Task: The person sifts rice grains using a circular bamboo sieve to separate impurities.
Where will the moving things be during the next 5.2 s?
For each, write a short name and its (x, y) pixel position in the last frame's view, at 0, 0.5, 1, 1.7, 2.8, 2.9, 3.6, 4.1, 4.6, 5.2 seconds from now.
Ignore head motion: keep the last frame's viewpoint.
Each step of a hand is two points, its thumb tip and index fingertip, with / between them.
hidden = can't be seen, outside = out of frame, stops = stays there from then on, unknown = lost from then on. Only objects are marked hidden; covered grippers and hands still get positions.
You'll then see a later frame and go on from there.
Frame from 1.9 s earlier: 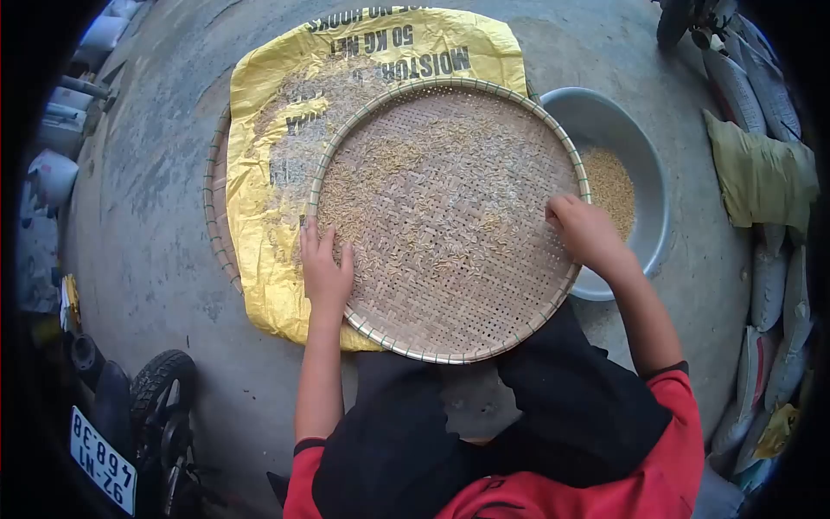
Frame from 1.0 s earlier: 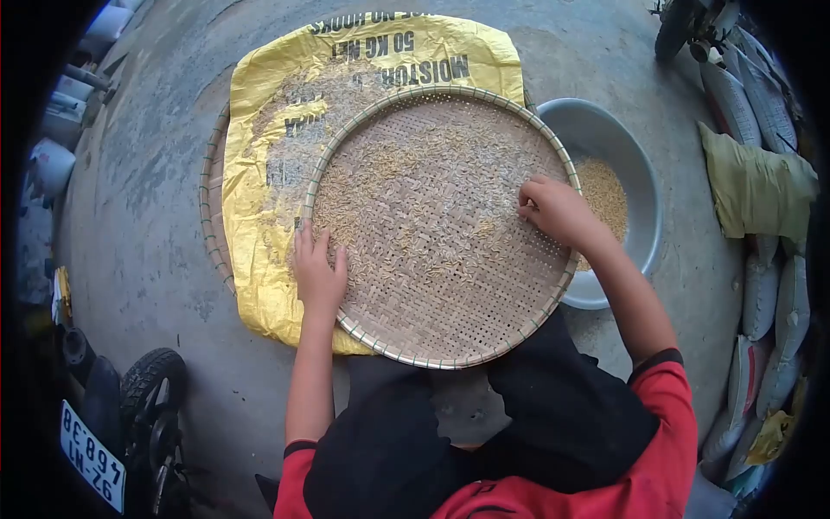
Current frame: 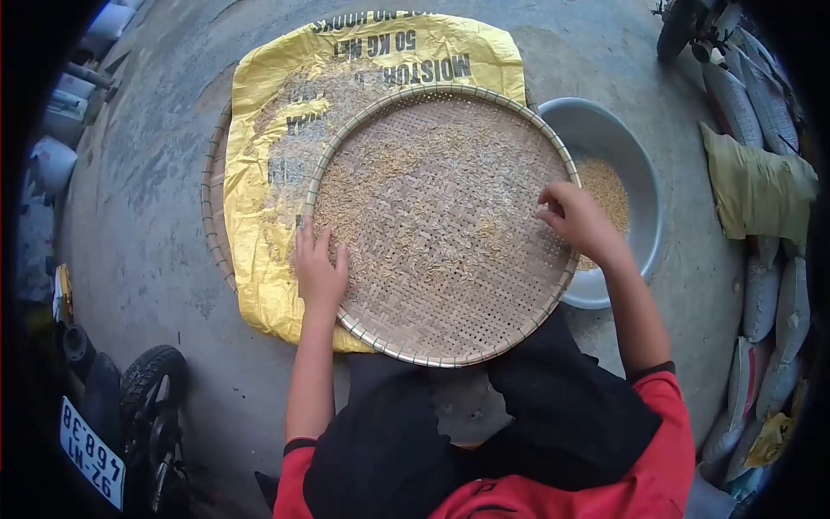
right hand: (543, 218)/(548, 207) (551, 214)/(553, 209) (559, 190)/(560, 182) (558, 186)/(567, 186) (553, 203)/(558, 199) (555, 200)/(560, 196) (546, 202)/(548, 193) (560, 194)/(566, 190) (541, 183)/(548, 174) (535, 187)/(541, 186)

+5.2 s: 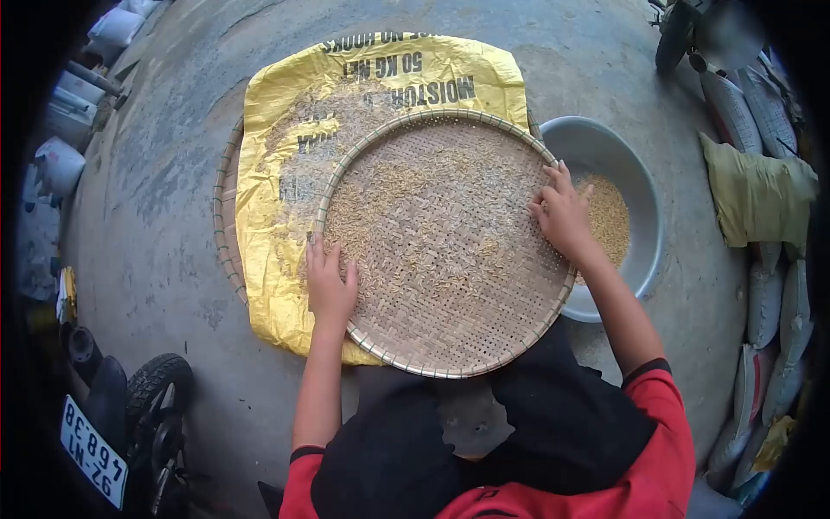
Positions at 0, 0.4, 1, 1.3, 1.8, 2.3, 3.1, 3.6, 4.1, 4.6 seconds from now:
right hand: (537, 206)/(542, 205) (577, 208)/(572, 197) (488, 255)/(493, 248) (529, 232)/(535, 228) (591, 214)/(593, 206) (540, 220)/(544, 215) (624, 215)/(628, 206) (537, 218)/(538, 207) (497, 253)/(495, 244) (488, 252)/(491, 244)

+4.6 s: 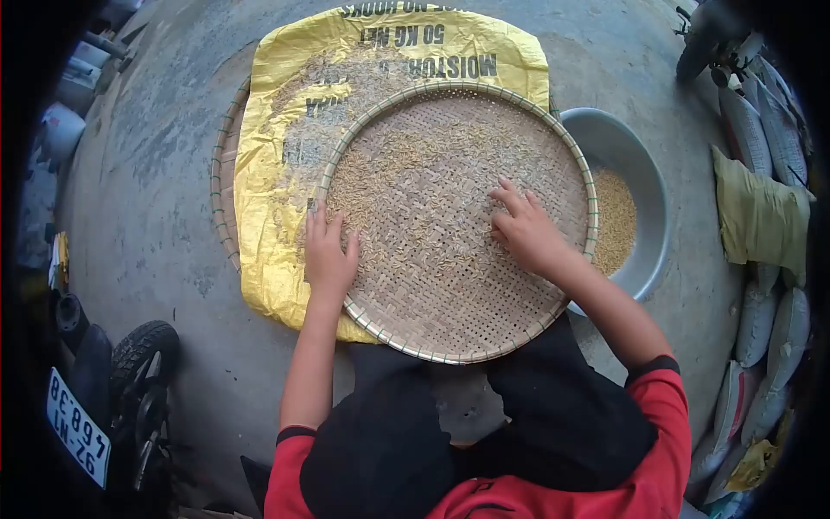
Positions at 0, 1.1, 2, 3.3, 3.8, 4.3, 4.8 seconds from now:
right hand: (498, 234)/(502, 227) (626, 206)/(626, 203) (516, 264)/(512, 246) (508, 248)/(513, 243) (615, 210)/(620, 211) (606, 233)/(613, 234) (545, 230)/(544, 212)

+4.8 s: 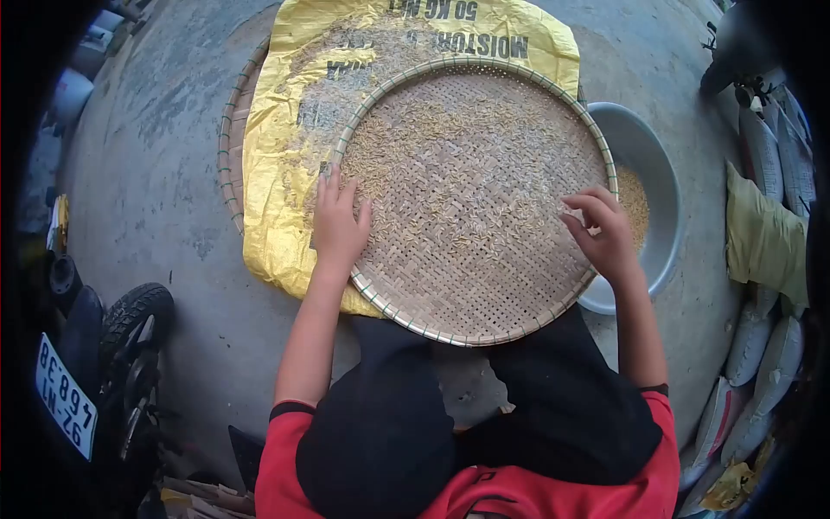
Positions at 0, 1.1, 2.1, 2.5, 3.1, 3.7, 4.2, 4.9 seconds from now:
right hand: (568, 217)/(569, 199) (529, 232)/(528, 226) (584, 222)/(590, 220) (651, 234)/(652, 224) (515, 235)/(521, 231) (642, 235)/(652, 231) (512, 248)/(514, 232) (512, 242)/(514, 236)

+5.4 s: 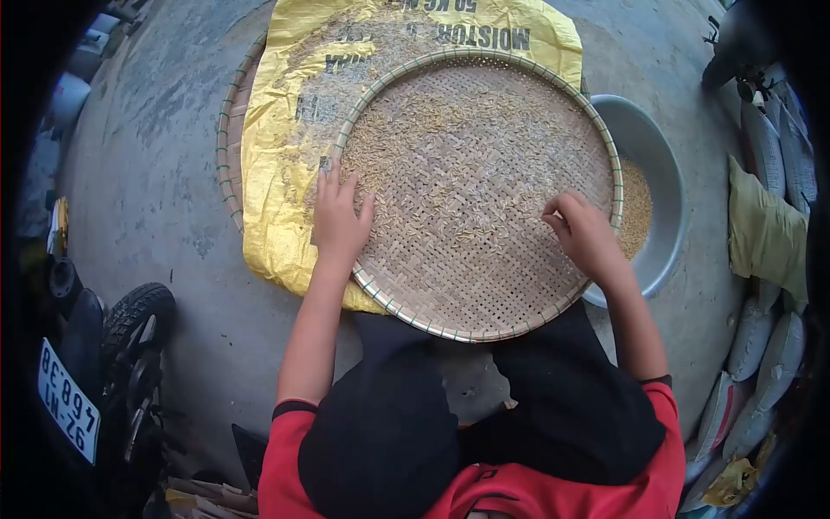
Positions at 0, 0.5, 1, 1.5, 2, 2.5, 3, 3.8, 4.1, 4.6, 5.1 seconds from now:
right hand: (551, 219)/(556, 214) (645, 207)/(655, 212) (526, 241)/(525, 228) (513, 242)/(516, 234) (650, 207)/(651, 199) (503, 263)/(507, 248) (509, 248)/(514, 242) (509, 242)/(503, 234) (499, 244)/(500, 240) (508, 244)/(504, 237) (653, 221)/(655, 213)

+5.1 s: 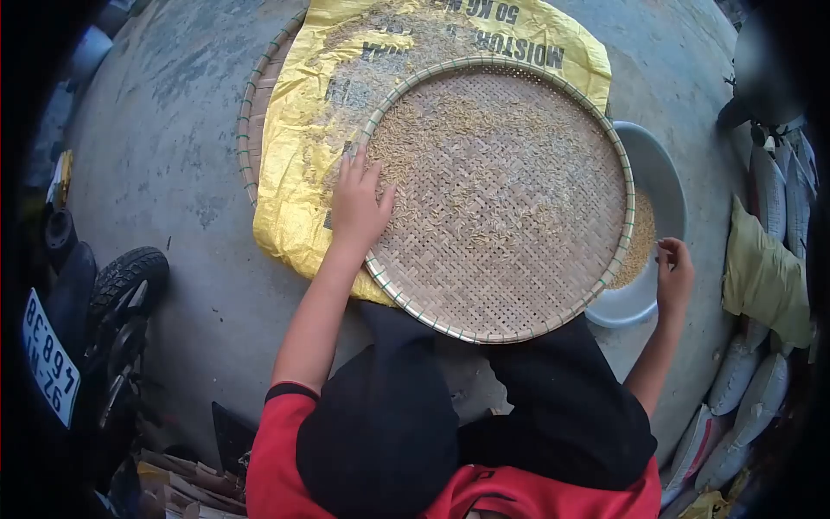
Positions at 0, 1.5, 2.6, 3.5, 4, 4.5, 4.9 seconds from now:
right hand: (659, 247)/(661, 240) (616, 237)/(620, 234) (565, 229)/(569, 226) (649, 239)/(657, 231) (581, 211)/(589, 210) (644, 216)/(651, 217) (621, 214)/(617, 219)

